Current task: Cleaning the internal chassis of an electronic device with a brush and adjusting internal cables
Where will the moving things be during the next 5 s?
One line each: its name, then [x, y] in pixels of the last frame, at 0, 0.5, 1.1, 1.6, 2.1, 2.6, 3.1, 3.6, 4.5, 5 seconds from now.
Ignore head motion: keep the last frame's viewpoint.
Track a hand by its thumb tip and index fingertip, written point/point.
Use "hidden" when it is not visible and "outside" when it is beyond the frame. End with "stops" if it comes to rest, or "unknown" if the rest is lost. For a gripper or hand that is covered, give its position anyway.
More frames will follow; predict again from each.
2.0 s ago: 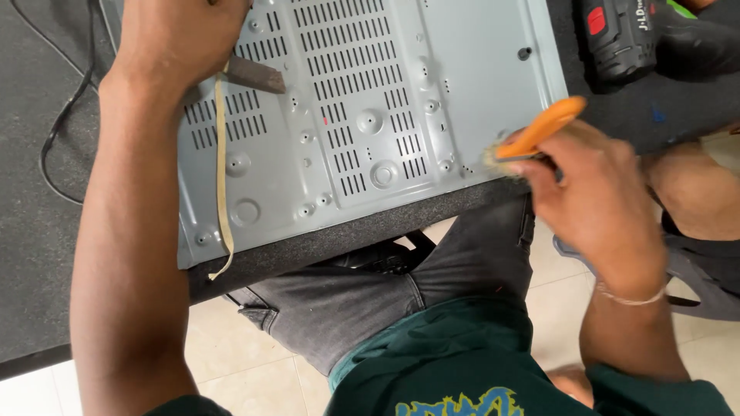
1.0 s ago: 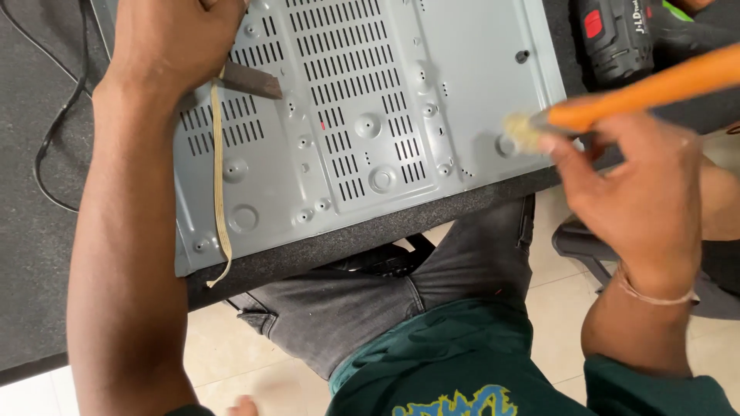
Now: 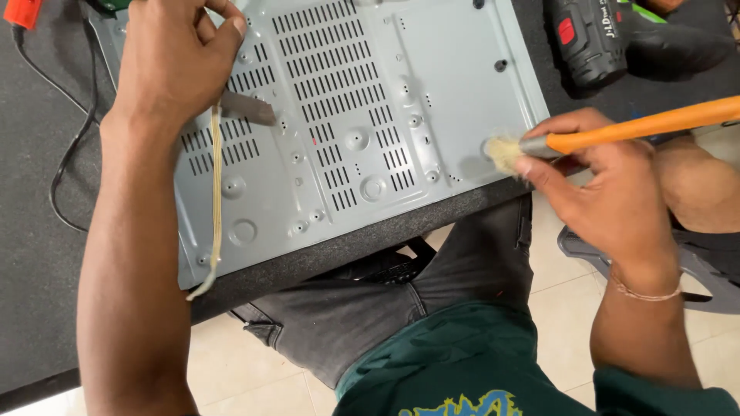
orange-handled paintbrush: [607, 133] [345, 96] [299, 69] [294, 89] [295, 95] [296, 99] [297, 102] stops
metal scraper blade with taped grip: [243, 105] [266, 138] [275, 173] [517, 144] [526, 145] [519, 153] [521, 153] [521, 152] [518, 154] [515, 155]
left hand: [233, 20]/[216, 36] [314, 46]/[326, 42] [345, 58]/[340, 113] [314, 36]/[316, 95] [317, 44]/[313, 98] [317, 46]/[312, 98] [318, 49]/[307, 99] [317, 53]/[307, 101] [318, 59]/[307, 104] [317, 59]/[306, 104]
right hand: [520, 154]/[529, 137] [356, 161]/[359, 136] [278, 155]/[257, 141] [506, 148]/[504, 139] [546, 151]/[520, 126] [533, 154]/[515, 138] [535, 153]/[520, 138] [535, 154]/[522, 139] [535, 154]/[519, 143] [531, 157]/[515, 148]

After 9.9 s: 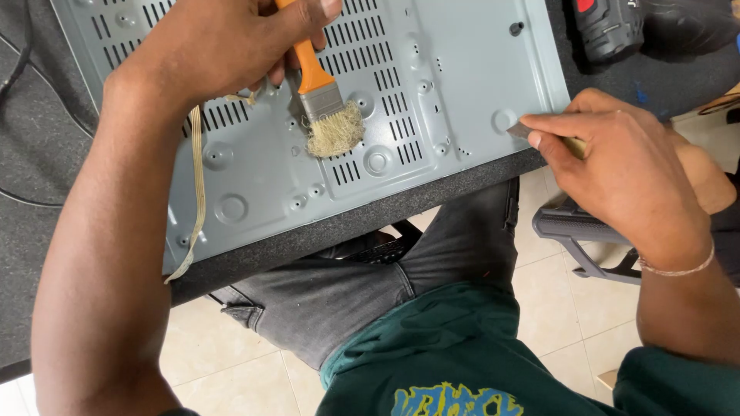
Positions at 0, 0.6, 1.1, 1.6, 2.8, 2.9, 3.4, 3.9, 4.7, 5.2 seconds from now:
metal scraper blade with taped grip: [533, 134] [546, 129] [538, 135] [540, 136] [531, 133] [531, 128] [526, 102] [528, 94] stops
left hand: [327, 5]/[301, 51] [330, 4]/[292, 54] [332, 4]/[294, 52] [331, 6]/[286, 55] [334, 4]/[295, 45] [332, 8]/[296, 46] [331, 8]/[293, 47] [327, 13]/[295, 52] [314, 25]/[287, 57] [313, 25]/[286, 56]
right hand: [541, 137]/[525, 116] [549, 135]/[535, 112] [537, 144]/[528, 115] [540, 142]/[535, 111] [546, 129]/[522, 124] [546, 122]/[524, 120] [546, 95]/[512, 123] [548, 99]/[505, 126] [539, 98]/[499, 135] [542, 96]/[501, 131]

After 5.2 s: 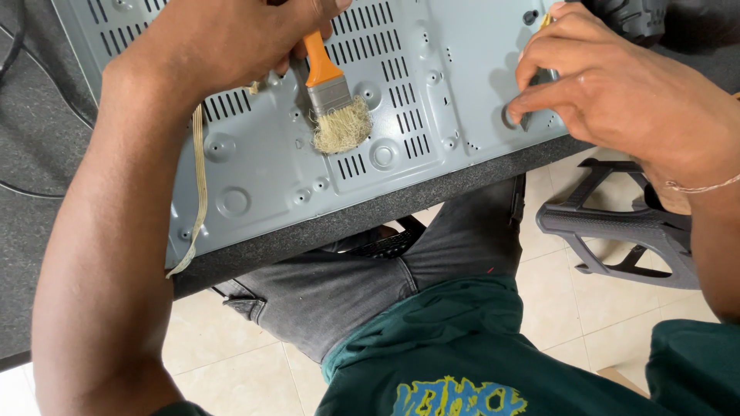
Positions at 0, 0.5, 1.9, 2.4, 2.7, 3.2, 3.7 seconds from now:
left hand: [317, 10]/[289, 42] [305, 22]/[288, 47] [314, 11]/[282, 44] [324, 1]/[291, 33] [307, 19]/[280, 42] [311, 15]/[276, 51] [304, 23]/[272, 52]

